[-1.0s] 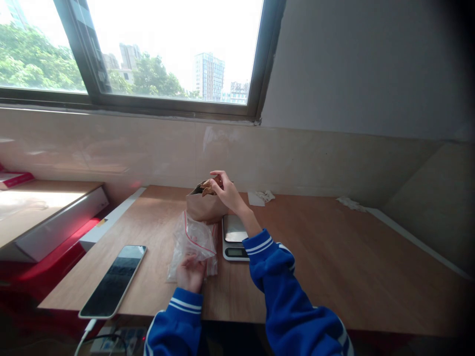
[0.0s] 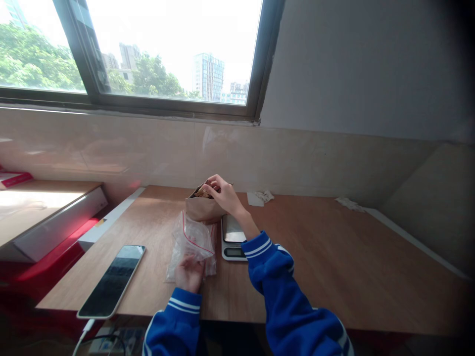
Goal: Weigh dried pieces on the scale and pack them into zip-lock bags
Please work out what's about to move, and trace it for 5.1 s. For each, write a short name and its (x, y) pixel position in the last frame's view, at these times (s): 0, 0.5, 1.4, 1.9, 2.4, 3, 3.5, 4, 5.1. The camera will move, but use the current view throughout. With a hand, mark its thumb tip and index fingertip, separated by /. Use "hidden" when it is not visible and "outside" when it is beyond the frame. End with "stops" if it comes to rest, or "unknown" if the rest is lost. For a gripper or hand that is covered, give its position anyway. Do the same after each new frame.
brown paper bag: (204, 208) (205, 206) (205, 209) (205, 195) stops
clear zip-lock bag with red seal: (194, 239) (194, 240) (193, 241) (193, 240) (196, 241) (197, 250) stops
left hand: (195, 257)/(187, 236) (195, 257)/(186, 236) (194, 256)/(187, 235) (194, 257)/(187, 236) (196, 252)/(194, 229) (175, 246)/(169, 232) (203, 248)/(200, 235) (195, 249)/(193, 235) (197, 208)/(197, 205)
right hand: (205, 186)/(207, 186) (211, 185)/(210, 187) (220, 190)/(216, 183) (228, 186)/(221, 188) (263, 232)/(263, 236) (264, 248)/(256, 247) (262, 255)/(247, 252) (255, 255)/(245, 256) (273, 243)/(270, 244)

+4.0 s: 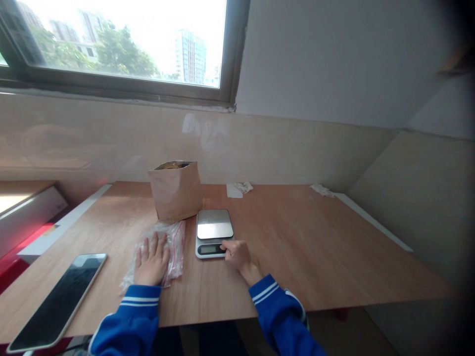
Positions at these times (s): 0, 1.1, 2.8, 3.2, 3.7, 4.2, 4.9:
handful of brown and dark dried pieces: hidden hidden hidden hidden hidden (179, 163) (215, 220)
left hand: (166, 251)/(165, 236) (161, 209)/(164, 205) (188, 166)/(182, 169) (189, 173)/(186, 172) unknown
right hand: (230, 250)/(221, 252) (247, 237)/(244, 239) (248, 238)/(247, 240) stops

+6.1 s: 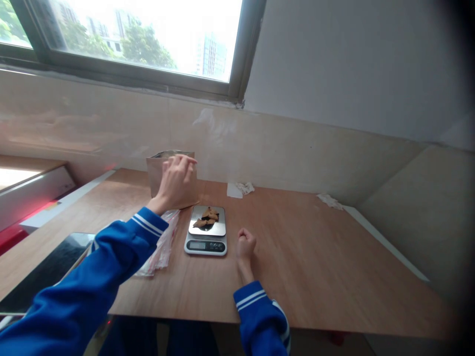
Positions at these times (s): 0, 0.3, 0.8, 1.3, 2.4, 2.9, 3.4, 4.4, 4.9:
brown paper bag: (172, 180) (172, 180) hidden hidden (175, 184) (181, 198) (181, 198) (174, 182) (172, 180)
handful of pale dried pieces: hidden hidden hidden hidden (217, 197) (222, 227) (221, 226) stops
left hand: (192, 168)/(195, 166) (178, 158)/(181, 159) unknown

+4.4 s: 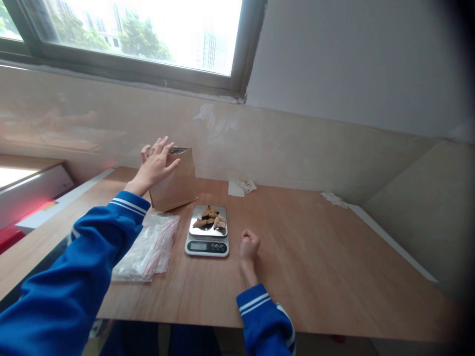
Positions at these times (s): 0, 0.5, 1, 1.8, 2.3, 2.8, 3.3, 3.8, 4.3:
clear zip-lock bag with red seal: (145, 250) (145, 250) (137, 249) (173, 234) (175, 229) (175, 227) (172, 231) (175, 230) (176, 233)
handful of pale dried pieces: (220, 224) (220, 224) (220, 224) (220, 224) (220, 224) (220, 224) (219, 223) (217, 212) (185, 234)
left hand: (179, 160)/(175, 145) (160, 237)/(166, 230) (162, 242)/(164, 230) (163, 229)/(156, 228) (164, 236)/(162, 217) (167, 230)/(167, 220) (160, 233)/(165, 226) (163, 231)/(165, 223) (170, 239)/(172, 227)
right hand: (244, 241)/(243, 243) (243, 241)/(243, 245) (237, 246)/(238, 253) (199, 231)/(199, 237) (196, 226)/(196, 234) (200, 229)/(201, 237) (220, 231)/(220, 220) (221, 220)/(223, 214) (192, 220)/(194, 226)

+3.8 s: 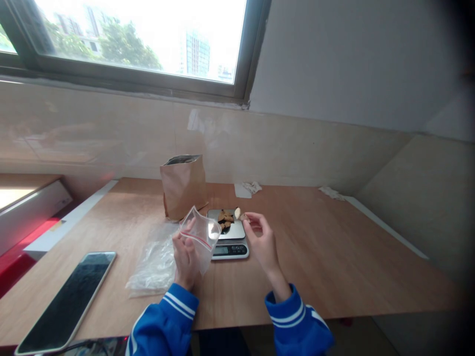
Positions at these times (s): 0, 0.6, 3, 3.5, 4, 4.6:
clear zip-lock bag with red seal: (200, 236) (205, 239) (192, 237) (201, 239) (196, 240) (195, 244)
handful of brown and dark dried pieces: (225, 219) (225, 219) hidden (225, 219) (203, 223) (194, 229)
handful of pale dried pieces: (238, 215) (215, 239) (194, 246) (201, 250) hidden hidden
left hand: (189, 238)/(187, 230) (199, 246)/(197, 234) (182, 236)/(181, 226) (190, 239)/(191, 228) (190, 240)/(186, 230) (193, 243)/(191, 231)
right hand: (246, 222)/(245, 217) (223, 225)/(223, 230) (218, 209)/(212, 211) (226, 219)/(224, 216) (202, 228)/(204, 219) (198, 226)/(198, 236)

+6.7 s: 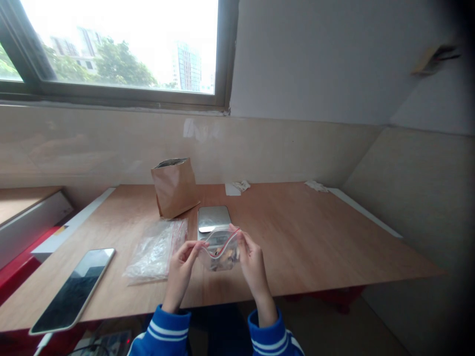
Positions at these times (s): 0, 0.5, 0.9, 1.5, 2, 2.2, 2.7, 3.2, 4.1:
clear zip-lock bag with red seal: (220, 249) (202, 252) (205, 254) (214, 253) (216, 253) (215, 254) (213, 255) (214, 257) (214, 259)
handful of brown and dark dried pieces: (217, 257) (198, 259) (200, 262) (210, 259) (212, 261) (212, 262) (210, 263) stops
handful of pale dried pieces: (229, 256) (214, 254) (219, 259) (228, 258) (231, 259) (230, 259) (229, 261) (228, 263) (227, 265)
left hand: (200, 246)/(205, 245) (186, 242)/(188, 245) (179, 243)/(187, 239) (188, 246)/(189, 243) (191, 248)/(192, 246) (192, 247)/(191, 247) (190, 248)/(191, 243) (191, 248)/(193, 244) (195, 250)/(196, 247)
right hand: (241, 235)/(231, 228) (243, 237)/(237, 232) (236, 239)/(229, 239) (242, 237)/(237, 239) (242, 239)/(238, 239) (242, 239)/(238, 239) (238, 241)/(236, 240) (236, 244)/(237, 244) (233, 244)/(228, 244)

